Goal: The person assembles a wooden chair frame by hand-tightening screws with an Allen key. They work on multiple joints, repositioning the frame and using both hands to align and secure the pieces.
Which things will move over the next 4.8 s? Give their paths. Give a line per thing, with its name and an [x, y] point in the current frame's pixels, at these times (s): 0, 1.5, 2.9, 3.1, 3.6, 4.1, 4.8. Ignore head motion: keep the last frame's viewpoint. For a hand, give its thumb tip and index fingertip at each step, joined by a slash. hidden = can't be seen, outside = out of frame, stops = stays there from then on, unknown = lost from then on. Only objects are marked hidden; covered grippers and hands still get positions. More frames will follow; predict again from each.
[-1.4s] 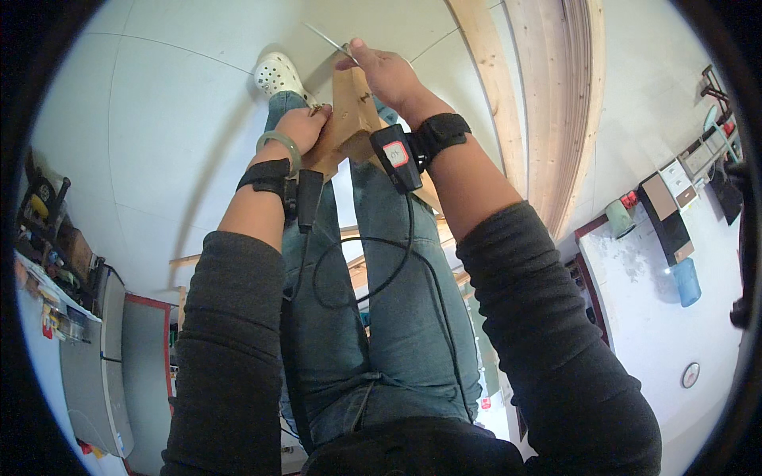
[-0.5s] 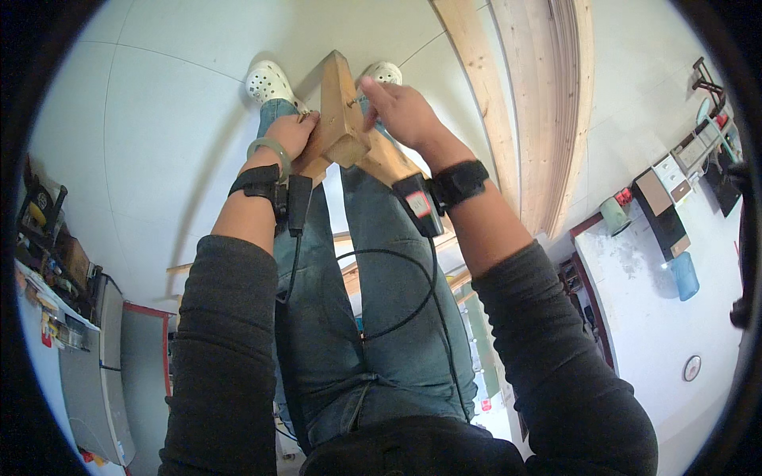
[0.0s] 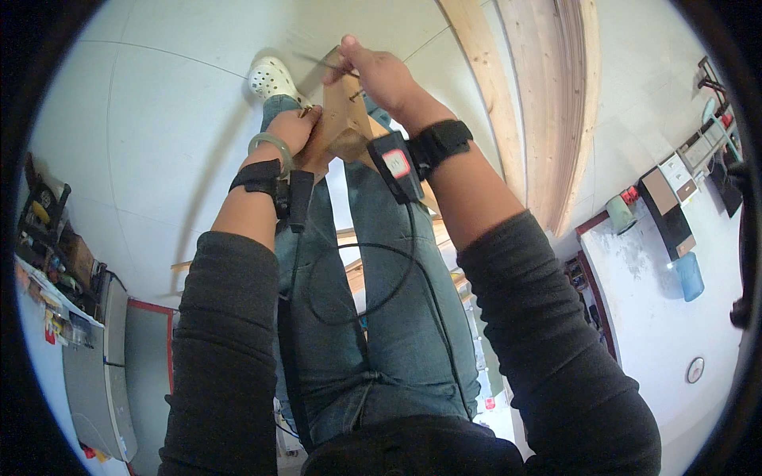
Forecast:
metal Allen key: [324, 64] [366, 84] hidden [420, 41] [391, 78] [366, 83] hidden
right hand: [345, 42]/[334, 77] [369, 76]/[373, 114] [374, 70]/[369, 82] [422, 53]/[411, 68] [360, 69]/[388, 87] [344, 92]/[361, 99] [347, 93]/[368, 101]

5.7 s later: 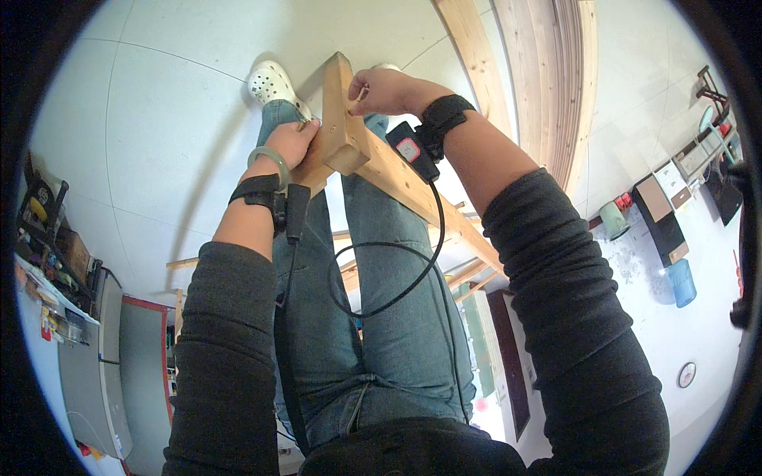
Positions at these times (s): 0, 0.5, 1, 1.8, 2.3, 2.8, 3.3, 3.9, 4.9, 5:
metal Allen key: [361, 93] [383, 76] [406, 60] [373, 76] [353, 88] [403, 43] [449, 152] [512, 94] [520, 79] [517, 81]
L-shaped wooden leg and rail: [350, 137] [350, 137] [350, 137] [354, 132] [423, 175] [353, 143] [370, 146] [431, 85] [442, 32] [449, 33]
long wooden rail: [310, 171] [309, 171] [316, 167] [288, 182] [250, 213] [255, 212] [270, 190] [275, 185] [256, 194] [251, 197]
bunch of brass bolts: [302, 125] [302, 125] [303, 127] hidden hidden hidden hidden [292, 122] [272, 132] [271, 128]
single brass bolt: [352, 109] [354, 106] [372, 92] [355, 102] [364, 80] [373, 58] hidden hidden hidden hidden
left hand: [319, 118]/[308, 132] [318, 119]/[308, 132] [319, 121]/[306, 134] [314, 122]/[310, 109] [336, 106]/[311, 127] [331, 120]/[325, 107] [343, 121]/[326, 105] [319, 120]/[308, 128] [293, 146]/[287, 131] [290, 140]/[285, 123]
right hand: [346, 112]/[362, 103] [343, 102]/[356, 97] [388, 78]/[388, 73] [366, 88]/[368, 88] [350, 85]/[358, 83] [392, 38]/[392, 50] [378, 176]/[385, 162] [440, 105]/[445, 101] [462, 45]/[469, 47] [464, 42]/[471, 42]

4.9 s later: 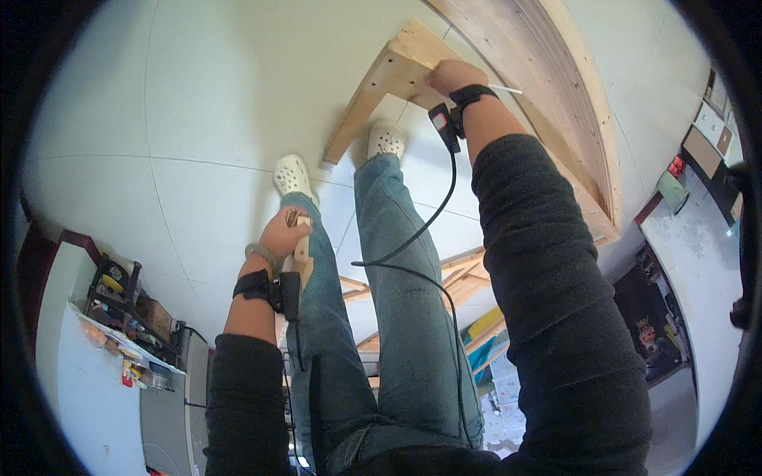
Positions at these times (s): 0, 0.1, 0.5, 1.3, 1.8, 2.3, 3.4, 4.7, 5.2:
metal Allen key: [505, 89] [504, 91] [494, 84] [351, 245] [375, 305] hidden [347, 224] [508, 216] [500, 166]
L-shaped wooden leg and rail: [407, 76] [415, 74] [408, 63] [464, 88] stops
long wooden rail: [301, 264] [295, 271] [307, 278] [319, 276] [355, 259] [328, 256] [275, 287] stops
bunch of brass bolts: [293, 219] [290, 217] [290, 215] [287, 247] [299, 255] [280, 322] [299, 304] hidden hidden
single brass bolt: hidden hidden hidden [345, 223] hidden hidden [328, 212] hidden hidden
left hand: [312, 227]/[306, 214] [308, 224]/[302, 209] [303, 219]/[305, 211] [303, 254]/[308, 249] [311, 266]/[319, 252] [287, 319]/[283, 308] [295, 297]/[300, 284] unknown
right hand: [434, 79]/[444, 76] [436, 74]/[445, 69] [424, 64]/[434, 60] [335, 255]/[348, 246] [314, 277]/[328, 250] [347, 182]/[354, 175] [316, 184]/[318, 204] [526, 217]/[501, 228] [517, 174]/[488, 178]

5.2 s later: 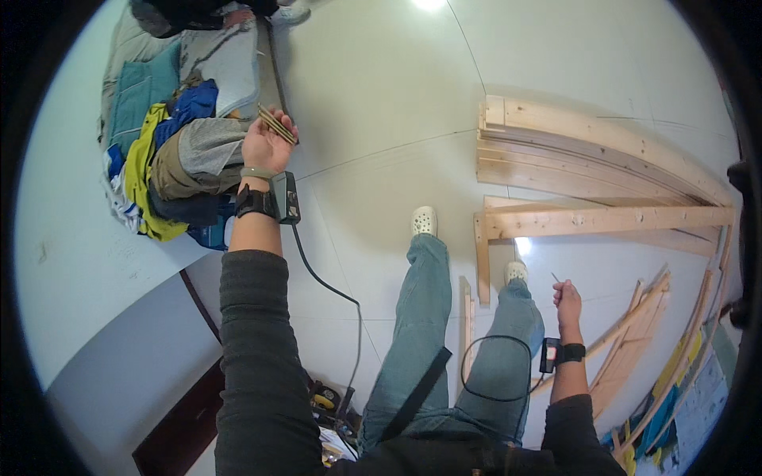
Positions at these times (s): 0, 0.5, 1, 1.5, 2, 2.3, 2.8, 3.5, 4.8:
metal Allen key: [557, 280] [470, 262] [456, 259] [465, 307] [494, 271] [504, 257] [504, 239] [585, 299] hidden
L-shaped wooden leg and rail: [554, 220] [554, 220] [554, 220] [554, 220] [554, 220] [506, 222] [500, 217] [580, 235] hidden
bunch of brass bolts: [277, 125] [268, 96] [249, 79] hidden hidden hidden hidden hidden hidden
left hand: [260, 116]/[274, 108] [262, 86]/[273, 82] [246, 82]/[253, 80] [290, 117]/[298, 124] [405, 312]/[408, 304] [401, 295]/[404, 290] [408, 289]/[411, 286] [538, 265]/[549, 246] unknown
right hand: [568, 280]/[554, 290] [482, 266]/[469, 278] [468, 269]/[454, 280] [467, 312]/[454, 311] [458, 281]/[468, 284] [474, 252]/[493, 253] [477, 244]/[489, 244] [531, 305]/[559, 302] unknown

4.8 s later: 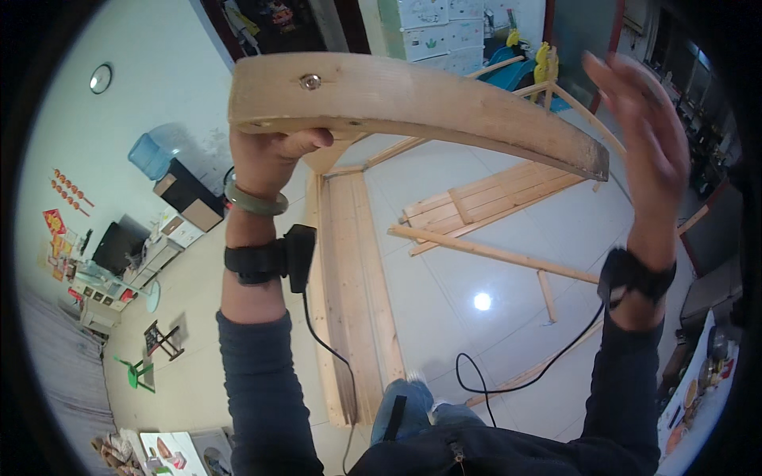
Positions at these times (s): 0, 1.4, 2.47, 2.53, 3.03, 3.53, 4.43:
metal Allen key: hidden [610, 216] [618, 221] [618, 221] [619, 243] [624, 262] [617, 242]
L-shaped wooden leg and rail: [381, 101] [550, 204] [553, 207] [554, 208] [565, 227] [560, 237] [544, 222]
left hand: [332, 144]/[300, 87] [554, 221]/[562, 171] [553, 227]/[563, 176] [554, 227]/[565, 176] [566, 243]/[584, 204] [562, 249]/[588, 211] [552, 228]/[594, 188]
right hand: [638, 114]/[614, 71] [621, 232]/[605, 234] [623, 236]/[608, 243] [623, 235]/[608, 244] [624, 256]/[608, 261] [629, 272]/[611, 281] [622, 256]/[610, 255]

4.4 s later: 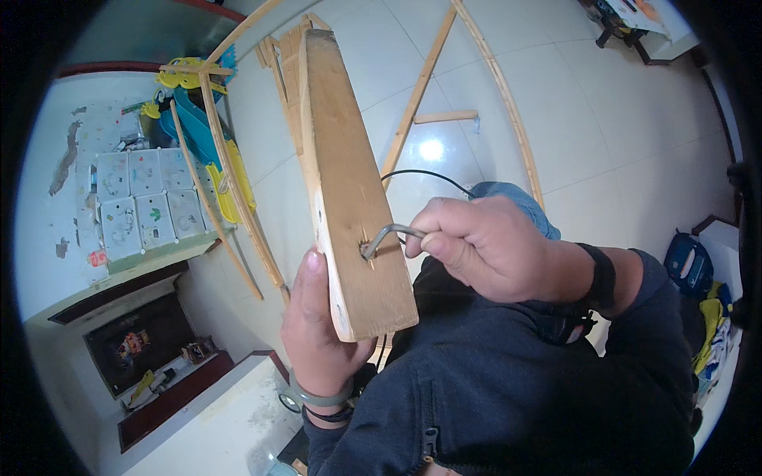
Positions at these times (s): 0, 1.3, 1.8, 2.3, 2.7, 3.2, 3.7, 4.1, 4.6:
metal Allen key: [400, 230] [404, 232] [436, 266] [449, 268] [454, 279] [459, 268] [456, 253] [433, 240] [437, 253]
L-shaped wooden leg and rail: [352, 196] [363, 195] [376, 222] [386, 218] [390, 216] [401, 222] [396, 204] [382, 198] [380, 204]
left hand: [361, 304]/[296, 251] [377, 299]/[323, 239] [393, 328]/[346, 275] [387, 301]/[370, 281] [408, 316]/[367, 269] [403, 308]/[368, 266] [409, 278]/[347, 233] [412, 282]/[364, 219] [404, 297]/[351, 228]
right hand: [430, 242]/[421, 247] [435, 246]/[434, 246] [462, 262]/[472, 284] [475, 264]/[485, 277] [475, 273]/[485, 280] [485, 265]/[509, 303] [478, 252]/[501, 296] [451, 248]/[469, 277] [447, 242]/[448, 235]

